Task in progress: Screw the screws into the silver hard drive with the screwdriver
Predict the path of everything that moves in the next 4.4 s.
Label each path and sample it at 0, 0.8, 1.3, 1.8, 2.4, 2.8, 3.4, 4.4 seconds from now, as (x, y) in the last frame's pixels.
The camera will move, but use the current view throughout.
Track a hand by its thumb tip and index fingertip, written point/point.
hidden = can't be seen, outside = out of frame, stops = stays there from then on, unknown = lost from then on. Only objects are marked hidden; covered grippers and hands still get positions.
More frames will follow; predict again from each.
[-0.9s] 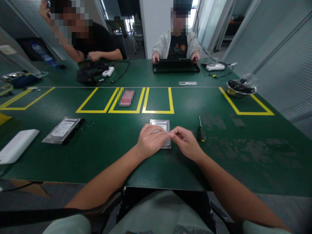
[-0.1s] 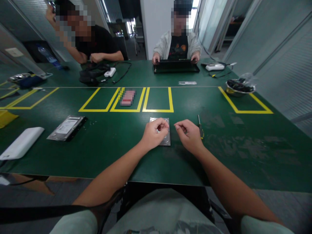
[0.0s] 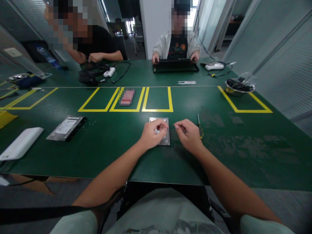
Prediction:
left hand: (165, 129)/(166, 130) (160, 131)/(159, 130) (164, 133)/(164, 134) (170, 143)/(169, 144) stops
right hand: (177, 126)/(174, 127) (177, 127)/(174, 128) (177, 126)/(174, 127) (178, 126)/(174, 127) (177, 127)/(173, 128) (177, 127)/(174, 127) (178, 127)/(174, 127) (191, 126)/(193, 126)

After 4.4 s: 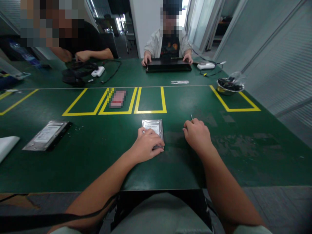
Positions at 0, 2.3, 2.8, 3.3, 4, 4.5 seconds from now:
black and yellow screwdriver: (192, 118) (192, 118) (192, 118) (192, 118) (184, 122) (170, 104)

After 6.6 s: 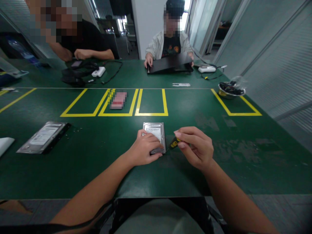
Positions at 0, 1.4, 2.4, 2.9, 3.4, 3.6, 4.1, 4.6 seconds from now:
black and yellow screwdriver: (175, 142) (170, 148) (173, 151) (173, 150) (174, 149) (174, 148) (173, 154) (172, 153)
right hand: (180, 144)/(175, 137) (174, 138)/(172, 142) (171, 131)/(170, 132) (175, 132)/(169, 134) (176, 132)/(173, 136) (175, 133)/(172, 135) (176, 140)/(170, 146) (174, 138)/(170, 142)

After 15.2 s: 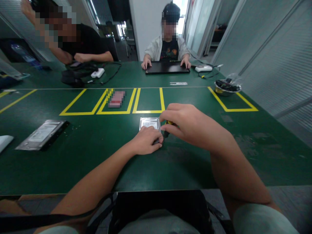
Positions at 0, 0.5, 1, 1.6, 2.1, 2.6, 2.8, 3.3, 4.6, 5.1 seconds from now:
right hand: (164, 125)/(165, 125) (164, 126)/(166, 126) (166, 126)/(163, 129) (164, 128)/(161, 127) (164, 126)/(162, 128) (165, 124)/(163, 126) (167, 125)/(159, 125) stops

